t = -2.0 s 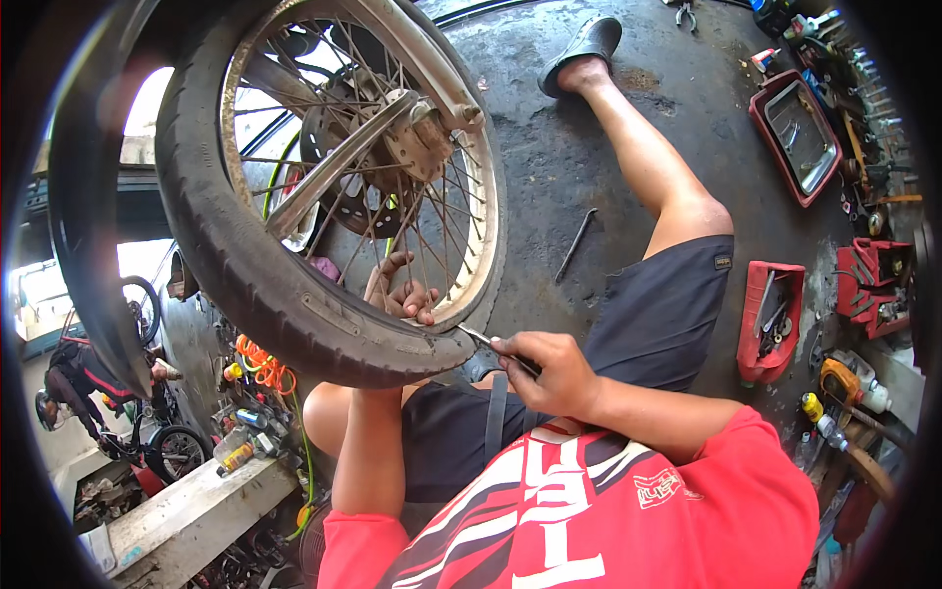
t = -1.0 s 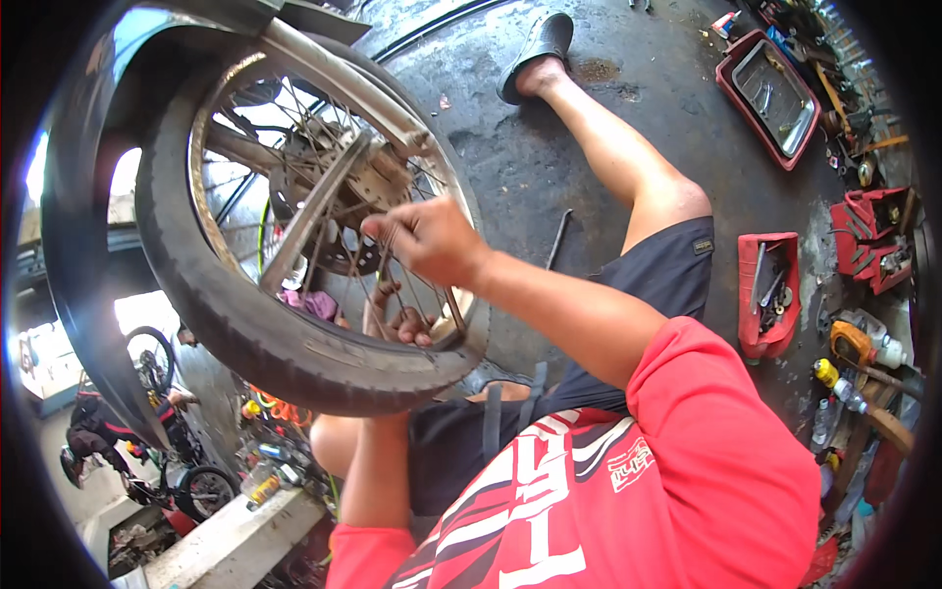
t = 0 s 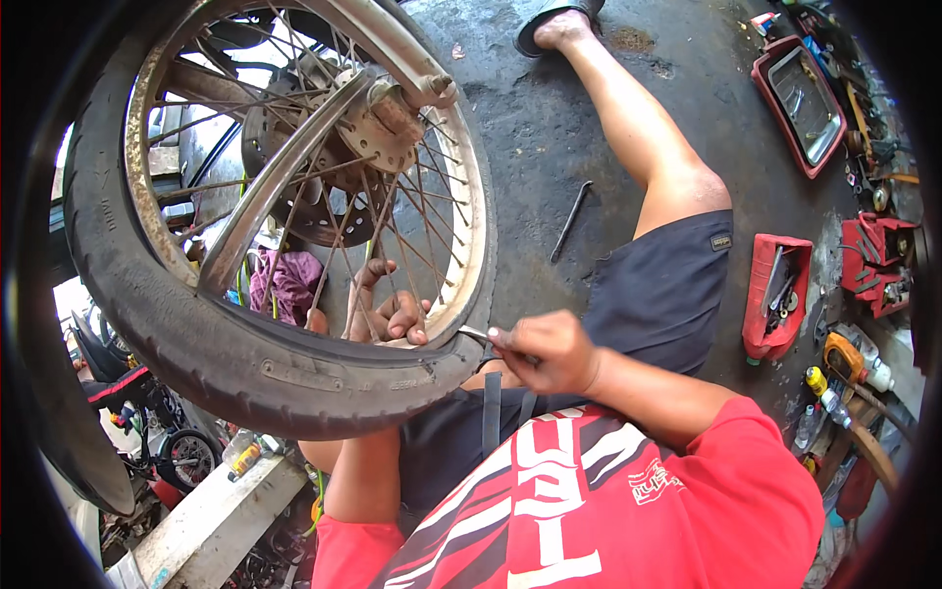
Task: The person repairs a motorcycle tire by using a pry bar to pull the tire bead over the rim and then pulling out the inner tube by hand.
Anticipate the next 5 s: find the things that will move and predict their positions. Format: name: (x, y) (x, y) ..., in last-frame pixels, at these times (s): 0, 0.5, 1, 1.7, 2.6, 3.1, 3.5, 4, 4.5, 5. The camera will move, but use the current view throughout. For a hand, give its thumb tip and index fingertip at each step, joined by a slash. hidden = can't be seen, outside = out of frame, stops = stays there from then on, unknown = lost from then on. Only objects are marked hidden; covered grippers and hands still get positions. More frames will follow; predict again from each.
spoked motorcycle front wheel with black tire: (287, 191) (293, 176) (291, 171) (315, 136) (328, 153) (325, 145) (309, 152) (311, 154) (308, 162) (292, 181)
short thin metal tire lever: (497, 342) (454, 261) (498, 248) (308, 233) (266, 187) (275, 245) (314, 145) (299, 124) (264, 133) (580, 153)
long flat metal tire lever: (283, 174) (283, 174) (283, 174) (283, 174) (283, 174) (283, 174) (283, 174) (257, 226) (205, 280) (573, 181)
left hand: (310, 305)/(391, 261) (301, 300)/(380, 260) (303, 297)/(347, 255) (401, 276)/(425, 257) (393, 277)/(412, 260) (338, 285)/(360, 261) (271, 340)/(282, 290) (285, 345)/(295, 296) (291, 343)/(298, 295) (239, 351)/(257, 295)
right hand: (506, 350)/(500, 341) (409, 170)/(433, 203) (475, 254)/(487, 264) (253, 250)/(290, 227) (231, 222)/(262, 196) (246, 264)/(262, 246) (267, 171)/(273, 151) (250, 143)/(276, 127) (230, 166)/(242, 171) (563, 144)/(563, 149)

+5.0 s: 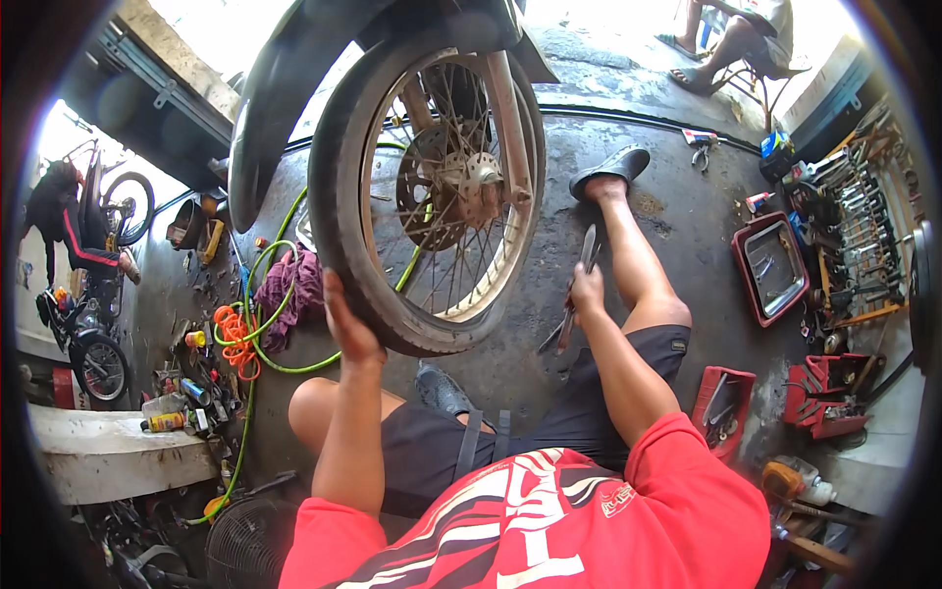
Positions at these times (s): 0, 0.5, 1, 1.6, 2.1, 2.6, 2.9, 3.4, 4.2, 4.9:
short thin metal tire lever: (587, 272) (556, 287) (494, 362) (509, 360) (507, 357) (492, 316) (503, 350) (489, 372) (463, 364) (480, 338)
left hand: (318, 274)/(345, 251) (371, 291)/(363, 256) (468, 359)/(410, 316) (488, 360)/(428, 316) (481, 365)/(440, 320) (475, 356)/(429, 313) (448, 350)/(370, 294) (447, 360)/(394, 309) (452, 358)/(408, 312) (456, 358)/(375, 299)
right hand: (578, 262)/(576, 267) (547, 279)/(552, 282) (514, 381)/(508, 364) (519, 373)/(512, 359) (509, 365)/(510, 357) (487, 283)/(491, 289) (516, 371)/(499, 348) (497, 393)/(494, 371) (472, 392)/(459, 378) (496, 323)/(496, 326)

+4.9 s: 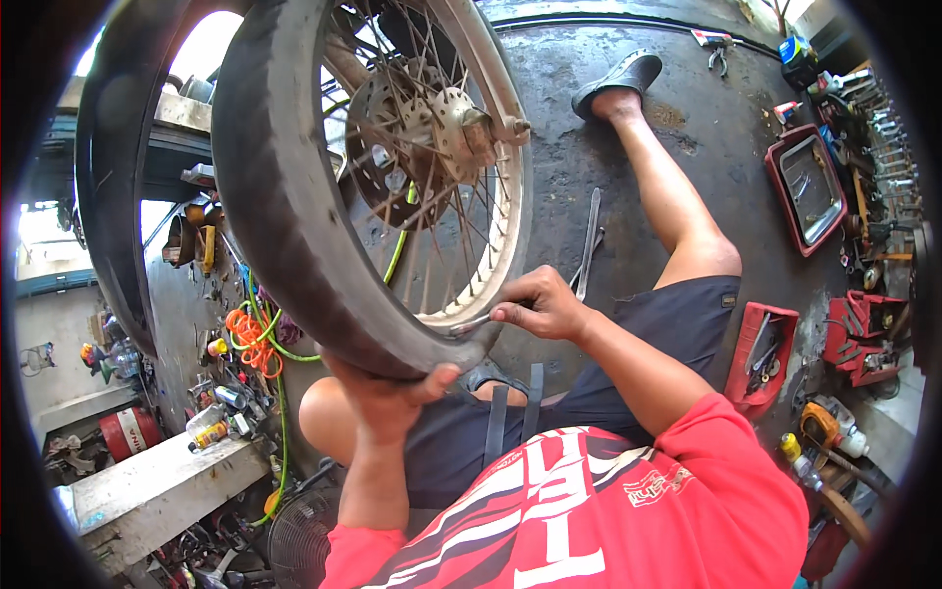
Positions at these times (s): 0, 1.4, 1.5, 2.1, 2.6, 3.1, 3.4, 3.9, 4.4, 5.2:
spoked motorcycle front wheel with black tire: (375, 169) (373, 172) (375, 175) (373, 155) (374, 178) (385, 169) (381, 158) (393, 167) (396, 174) (377, 155)
short thin metal tire lever: (486, 318) (493, 337) (500, 325) (468, 295) (475, 310) (490, 349) (483, 346) (504, 242) (514, 286) (508, 331)
left hand: (453, 367)/(344, 314) (460, 358)/(385, 324) (458, 360)/(386, 324) (411, 341)/(307, 275) (423, 348)/(275, 303) (438, 338)/(328, 297) (448, 338)/(337, 301) (485, 364)/(344, 303) (463, 355)/(334, 307) (465, 341)/(337, 313)
right hand: (500, 300)/(504, 298) (500, 336)/(497, 330) (506, 300)/(506, 294) (473, 287)/(484, 286) (492, 330)/(481, 317) (489, 369)/(488, 353) (479, 355)/(482, 349) (512, 190)/(500, 218) (528, 297)/(528, 299) (513, 336)/(517, 333)

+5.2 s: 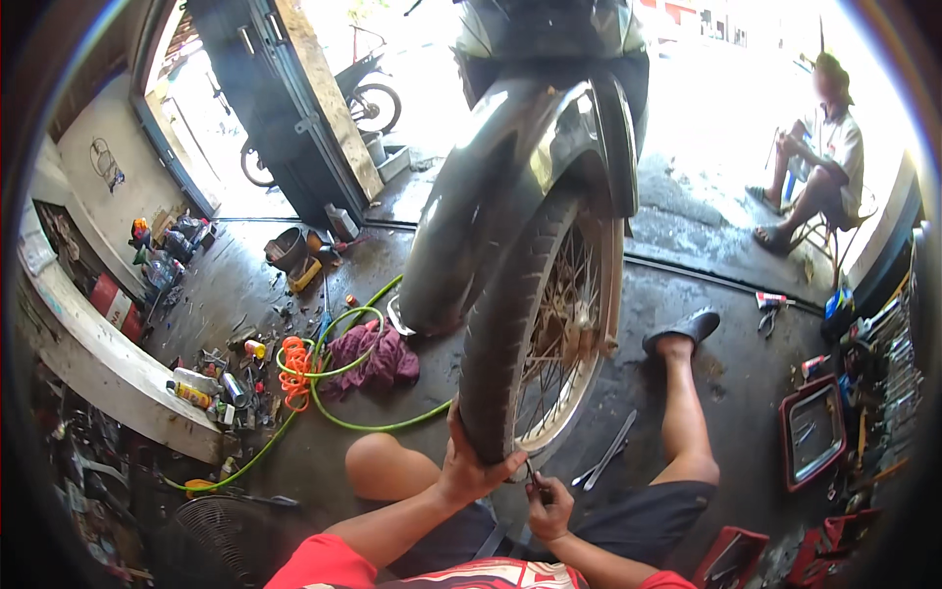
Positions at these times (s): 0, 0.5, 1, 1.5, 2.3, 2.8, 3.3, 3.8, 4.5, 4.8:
spoked motorcycle front wheel with black tire: (539, 324) (539, 334) (537, 341) (529, 334) (537, 339) (539, 343) (533, 339) (536, 336) (513, 320) (498, 322)
short thin metal tire lever: (536, 479) (561, 405) (544, 463) (525, 478) (538, 441) (536, 453) (530, 483) (531, 480) (533, 454) (519, 461)
left hand: (525, 456)/(460, 396) (520, 448)/(456, 381) (511, 450)/(467, 378) (502, 459)/(467, 406) (517, 428)/(475, 366) (516, 458)/(472, 379) (511, 451)/(462, 380) (509, 453)/(461, 388) (478, 453)/(442, 390) (474, 447)/(431, 390)
right hand: (538, 483)/(542, 483) (575, 388)/(566, 402) (554, 460)/(542, 472) (527, 494)/(532, 490) (566, 410)/(559, 420) (554, 467)/(550, 456) (531, 504)/(538, 498) (535, 482)/(545, 488) (550, 453)/(553, 448) (534, 456)/(535, 458)

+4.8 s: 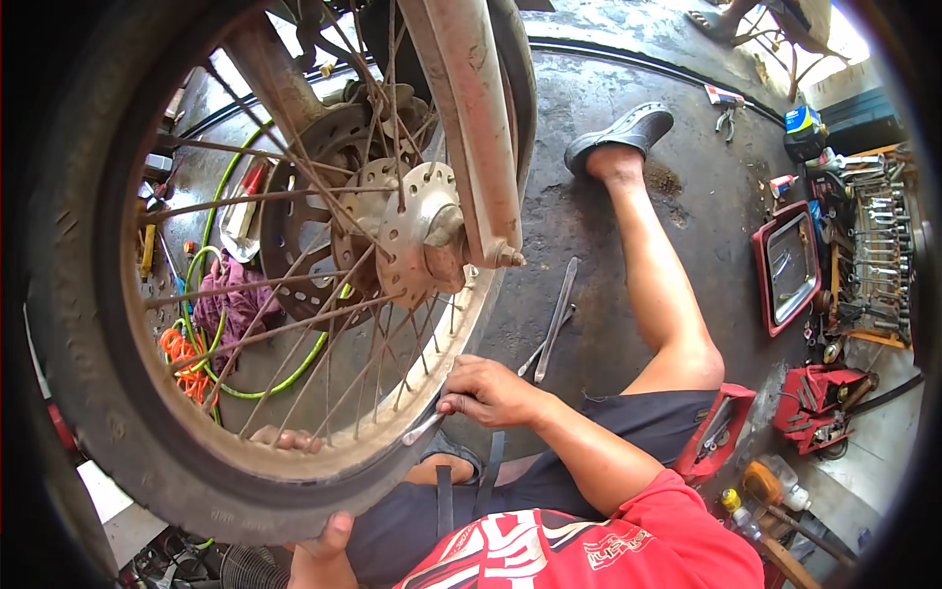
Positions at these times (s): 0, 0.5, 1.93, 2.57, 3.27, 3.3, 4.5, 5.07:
spoked motorcycle front wheel with black tire: (287, 250) (281, 263) (307, 348) (297, 331) (294, 370) (295, 365) (308, 394) (326, 309)
short thin metal tire lever: (430, 423) (434, 387) (461, 391) (469, 373) (445, 464) (445, 462) (475, 452) (436, 497)
left hand: (345, 521)/(253, 430) (349, 528)/(252, 436) (392, 522)/(222, 448) (404, 502)/(235, 457) (351, 512)/(197, 440) (351, 513)/(197, 443) (258, 475)/(145, 367) (401, 487)/(273, 451)
right hand: (447, 407)/(450, 405) (459, 398)/(445, 387) (483, 256)/(468, 286) (487, 366)/(490, 375) (446, 465)/(448, 455) (445, 463)/(447, 455) (495, 449)/(482, 434) (441, 496)/(439, 475)

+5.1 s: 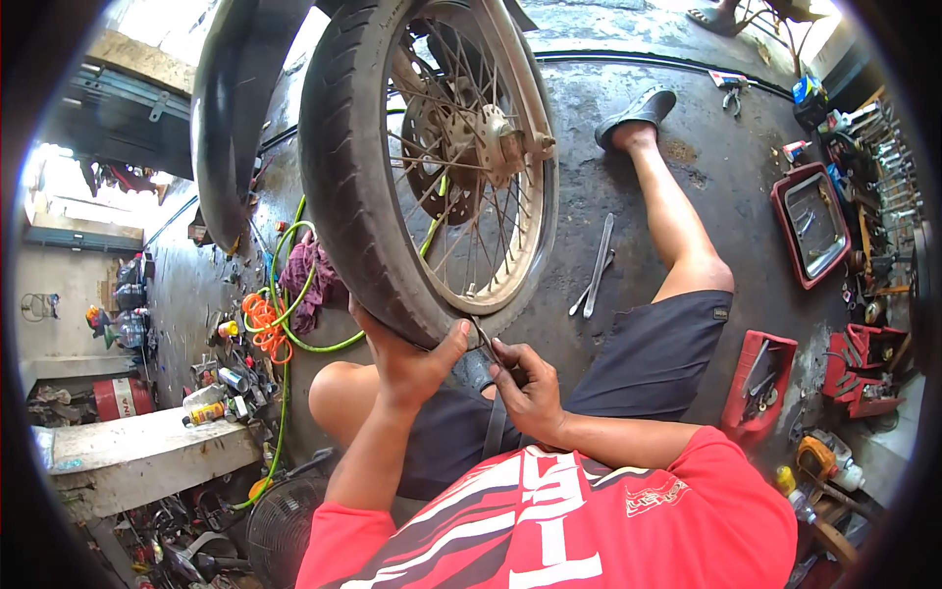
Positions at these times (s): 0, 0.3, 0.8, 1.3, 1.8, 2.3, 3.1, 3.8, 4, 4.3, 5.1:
spoked motorcycle front wheel with black tire: (430, 169) (432, 167) (439, 154) (432, 164) (428, 166) (426, 157) (430, 145) stops
short thin metal tire lever: (489, 346) (517, 313) (511, 308) (520, 340) (534, 267) (556, 249) (622, 273) stops
left hand: (461, 327)/(368, 277) (471, 329)/(376, 282) (465, 320)/(346, 264) (482, 337)/(364, 291) (475, 341)/(372, 293) (416, 323)/(356, 286) (392, 283)/(348, 273) (421, 301)/(422, 287) (425, 298)/(424, 293) (429, 295)/(428, 292) (411, 296)/(412, 286)
right hand: (494, 368)/(494, 347) (532, 257)/(539, 274) (521, 295)/(526, 299) (529, 360)/(528, 341) (518, 208)/(529, 235) (584, 197)/(574, 218) (428, 321)/(425, 281) (487, 293)/(477, 280) (454, 276)/(447, 261) (443, 279)/(442, 270) (473, 299)/(472, 285)

